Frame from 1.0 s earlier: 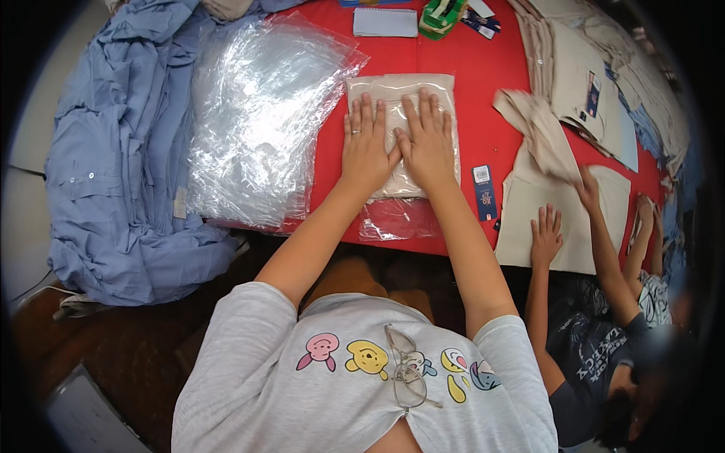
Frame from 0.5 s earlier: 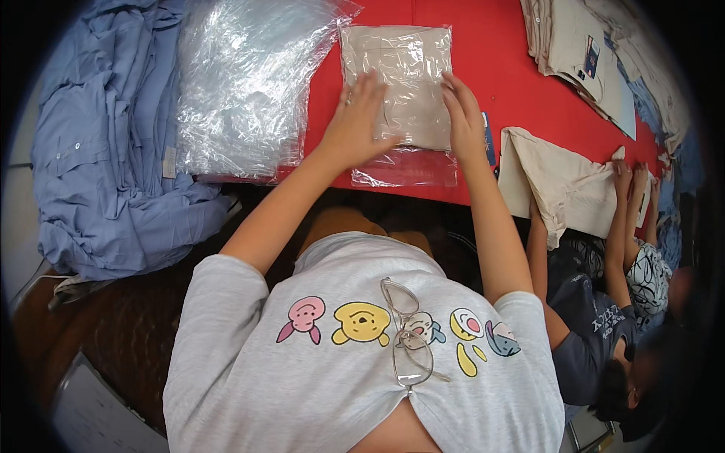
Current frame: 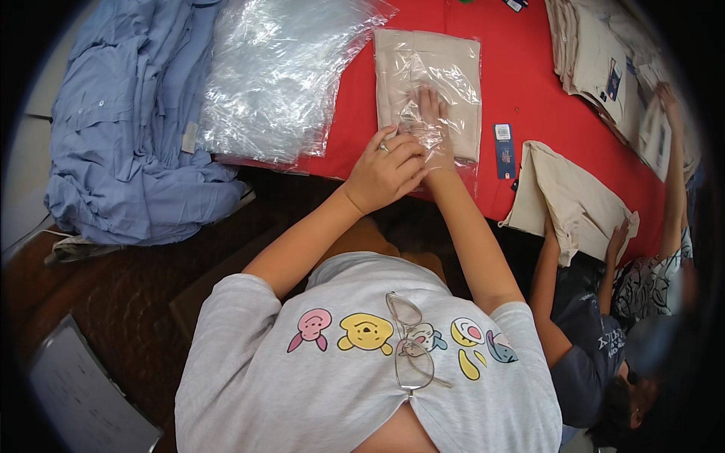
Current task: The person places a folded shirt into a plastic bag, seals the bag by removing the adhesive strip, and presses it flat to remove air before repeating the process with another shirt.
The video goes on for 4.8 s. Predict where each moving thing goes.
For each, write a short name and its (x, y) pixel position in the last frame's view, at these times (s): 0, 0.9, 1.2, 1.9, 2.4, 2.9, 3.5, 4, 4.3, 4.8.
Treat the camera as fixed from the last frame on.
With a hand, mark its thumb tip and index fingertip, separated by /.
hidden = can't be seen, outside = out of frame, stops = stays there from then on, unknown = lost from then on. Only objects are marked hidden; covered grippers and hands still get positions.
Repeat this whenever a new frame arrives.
folded beige garment in clear plastic bag: (428, 100) (424, 99) (426, 103) (430, 119) (431, 118) (433, 117) (433, 116) (429, 118) (435, 125) (435, 123)
left hand: (418, 170)/(417, 165) (458, 145)/(476, 119) (455, 154)/(476, 128) (458, 175)/(468, 142) (464, 174)/(482, 146) (460, 180)/(483, 148) (460, 175)/(481, 147) (440, 155)/(461, 124) (442, 161)/(463, 130) unknown
right hand: (397, 133)/(399, 98) (465, 177)/(470, 160) (473, 175)/(477, 166) (468, 200)/(473, 194) (466, 191)/(471, 188) (459, 195)/(467, 186) (457, 216)/(455, 206) (412, 190)/(424, 168) (421, 197)/(424, 192) (418, 218)/(421, 212)

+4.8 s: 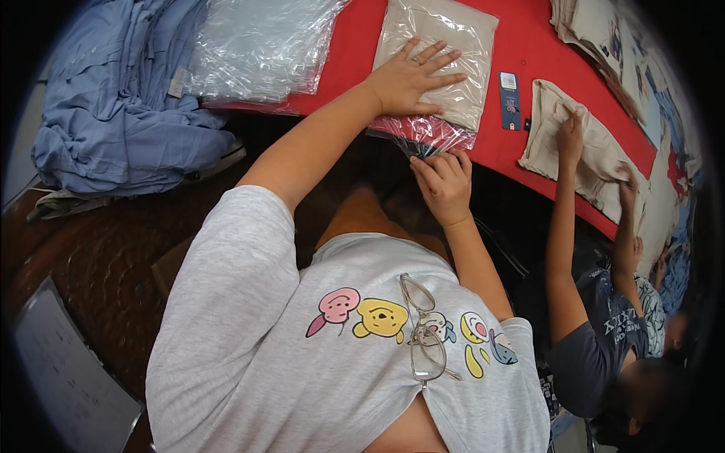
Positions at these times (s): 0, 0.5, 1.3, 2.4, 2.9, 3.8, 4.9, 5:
folded beige garment in clear plastic bag: (435, 66) (434, 64) (433, 64) (436, 56) (438, 49) (430, 43) hidden hidden
navy hang tag with white label: (510, 101) (510, 101) (510, 101) (510, 101) (510, 101) (510, 101) (539, 106) (537, 110)
right hand: (415, 166)/(419, 158) (385, 141)/(388, 133) (475, 165)/(473, 131) (473, 90)/(471, 106) (456, 82)/(477, 56) (459, 65)/(479, 45) (524, 96)/(527, 88) (517, 100)/(520, 91)

